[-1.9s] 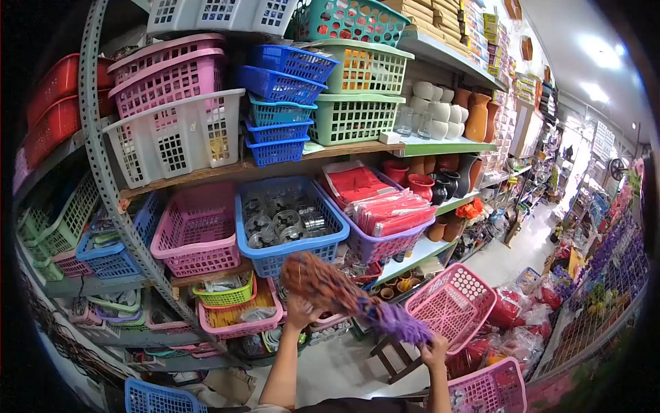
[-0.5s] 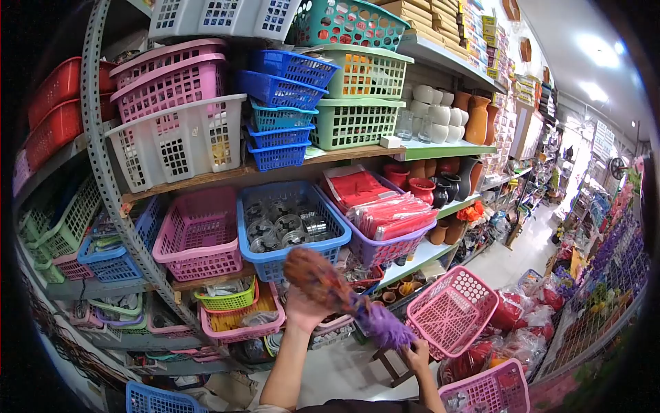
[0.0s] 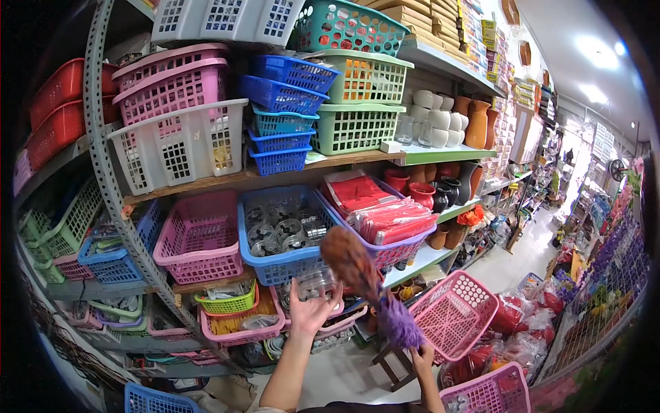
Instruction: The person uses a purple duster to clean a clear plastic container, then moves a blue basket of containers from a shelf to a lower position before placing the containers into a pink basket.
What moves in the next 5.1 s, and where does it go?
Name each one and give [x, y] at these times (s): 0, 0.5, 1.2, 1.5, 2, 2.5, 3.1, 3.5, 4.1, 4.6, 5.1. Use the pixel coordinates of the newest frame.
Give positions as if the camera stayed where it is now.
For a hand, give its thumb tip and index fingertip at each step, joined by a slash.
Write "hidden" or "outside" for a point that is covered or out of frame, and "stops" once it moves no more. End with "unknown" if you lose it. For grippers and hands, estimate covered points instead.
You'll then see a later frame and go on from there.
purple and brown feather duster: [379, 296] [369, 300] [388, 297] [385, 294] [395, 232] [384, 207] [378, 207] stops
clear round plastic container: [318, 286] [316, 291] [309, 285] [312, 285] [318, 292] [330, 296] [343, 291] [351, 285] [347, 286] [316, 246] [289, 215]
left hand: [294, 278]/[326, 276] [301, 283]/[315, 274] [286, 279]/[311, 273] [289, 278]/[315, 274] [296, 281]/[328, 282] [306, 283]/[339, 286] [322, 282]/[335, 278] [298, 269]/[287, 253] [296, 283]/[290, 274] stops
right hand: [407, 347]/[412, 346] [409, 347]/[412, 342] [424, 345]/[426, 341] [422, 343]/[425, 333] [428, 285]/[436, 268] [395, 232]/[394, 213] [335, 308]/[346, 266] [342, 298]/[363, 269] [347, 288]/[357, 269] [319, 240]/[331, 226] [287, 204]/[305, 193]

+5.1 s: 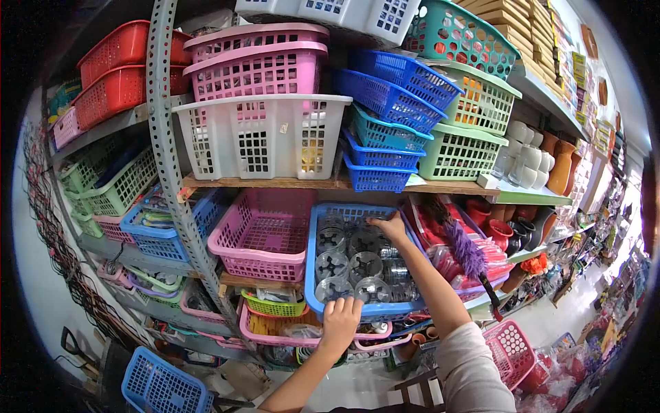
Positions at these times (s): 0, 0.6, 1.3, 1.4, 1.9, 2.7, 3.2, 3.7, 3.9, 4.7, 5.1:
clear round plastic container: hidden hidden hidden hidden hidden outside outside outside outside outside [458, 373]
large blue plastic basket of clear containers: [365, 260] [364, 263] [365, 255] [366, 253] [363, 246] stops
left hand: [356, 312]/[357, 306] [355, 312]/[357, 306] [355, 299]/[356, 294] [357, 296]/[358, 290] [372, 307]/[367, 279] outside outside outside outside [510, 397]/[520, 406] [438, 347]/[463, 346]
right hand: [367, 220]/[387, 211] [349, 232]/[363, 215] [374, 290]/[383, 295] [378, 288]/[383, 293] [378, 308]/[394, 284] outside outside outside outside outside [464, 382]/[480, 371]

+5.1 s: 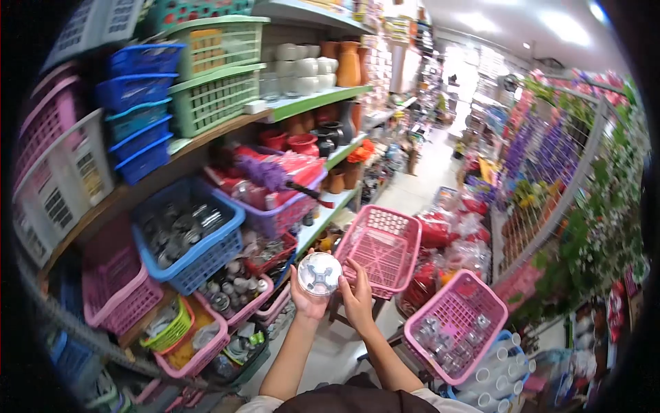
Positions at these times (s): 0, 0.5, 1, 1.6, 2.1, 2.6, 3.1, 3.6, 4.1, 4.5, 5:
purple and brown feather duster: [263, 172] [263, 171] [275, 220] [282, 287] [285, 294] [288, 302] [278, 303] [297, 268] [292, 270] [293, 276] [300, 263]
clear round plastic container: [320, 275] [236, 300] [210, 309] [221, 301] [221, 296] [220, 296] [220, 295] [219, 297] [224, 292] [221, 291] [228, 287]
left hand: [290, 265]/[314, 251] [213, 296]/[227, 273] [191, 309]/[200, 287] [199, 297]/[208, 277] [197, 296]/[205, 276] [200, 299]/[211, 279] [237, 296]/[216, 282] [239, 298]/[224, 300] [219, 302]/[219, 289] [207, 300]/[214, 286] [217, 297]/[222, 292]
right hand: [340, 278]/[349, 260] [292, 195]/[286, 170] [318, 263]/[318, 254] [345, 300]/[340, 291] [348, 302]/[344, 291] [351, 306]/[346, 293] [351, 304]/[345, 292] [357, 293]/[355, 281] [353, 292]/[355, 286] [351, 299]/[351, 290] [357, 296]/[358, 287]

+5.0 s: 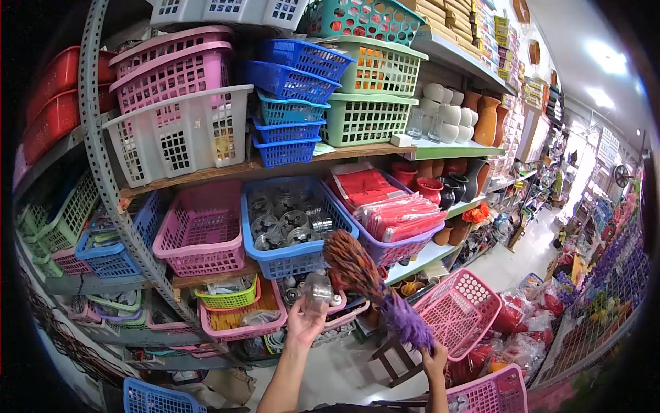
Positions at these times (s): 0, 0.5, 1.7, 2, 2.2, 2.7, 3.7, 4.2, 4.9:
purple and brown feather duster: [386, 298] [366, 317] [363, 318] [367, 318] [372, 315] [363, 315] [370, 317] [421, 273] [384, 196]
clear round plastic container: [318, 294] [314, 307] [314, 311] [314, 309] [319, 306] [319, 304] [309, 302] [313, 303] [338, 308]
left hand: [299, 296]/[307, 294] [299, 297]/[313, 294] [299, 295]/[319, 292] [295, 293]/[312, 285] [305, 294]/[318, 286] [298, 292]/[324, 284] [283, 294]/[314, 282] [283, 293]/[328, 283] [309, 293]/[352, 289]
right hand: [420, 349]/[424, 342] [416, 352]/[420, 346] [411, 355]/[415, 342] [415, 354]/[419, 344] [410, 356]/[413, 348] [404, 356]/[408, 351] [416, 358]/[420, 349] [435, 334]/[440, 329] [398, 220]/[398, 206]

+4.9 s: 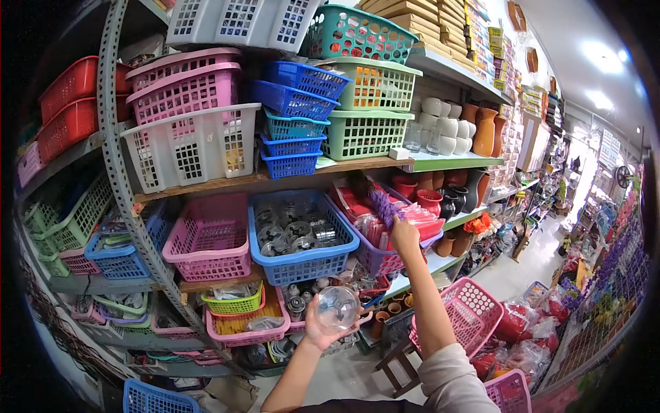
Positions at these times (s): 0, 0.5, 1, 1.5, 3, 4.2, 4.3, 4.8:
clear round plastic container: [337, 309] [332, 303] [346, 298] [352, 297] [314, 207] [318, 216] [318, 216] [313, 211]
large blue plastic basket of clear containers: [300, 235] [300, 235] [300, 235] [301, 234] [302, 237] [304, 253] stops
left hand: [310, 294]/[351, 292] [312, 292]/[338, 291] [349, 309]/[330, 282] [302, 267]/[292, 257] [302, 277]/[298, 274] [253, 238]/[249, 231] [253, 241]/[248, 231] [254, 243]/[242, 225]
right hand: [396, 229]/[396, 216] [323, 329]/[323, 285] [339, 319]/[356, 287] [341, 308]/[366, 288] [308, 215]/[325, 192] [313, 224]/[330, 207] [314, 226]/[330, 209] [309, 219]/[323, 201]

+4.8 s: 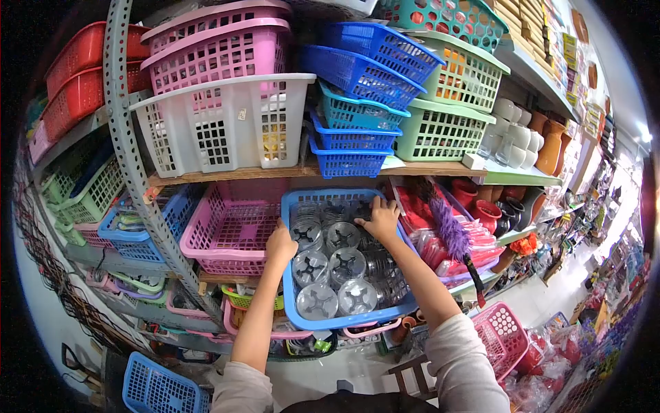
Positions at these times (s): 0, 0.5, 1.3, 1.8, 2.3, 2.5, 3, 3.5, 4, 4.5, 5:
large blue plastic basket of clear containers: [345, 258] [344, 259] [342, 253] [342, 242] [342, 236] [338, 240] stops
left hand: [289, 242]/[277, 218] [289, 242]/[278, 220] [290, 227]/[284, 218] [346, 294]/[339, 282] [343, 293]/[342, 268] [369, 327]/[373, 305] [470, 409]/[485, 400] outside outside outside outside
right hand: [358, 220]/[376, 202] [353, 214]/[372, 198] [356, 290]/[373, 288] [368, 273]/[376, 276] [361, 287]/[374, 264] [370, 327]/[385, 305] [470, 407]/[489, 398] outside outside outside outside

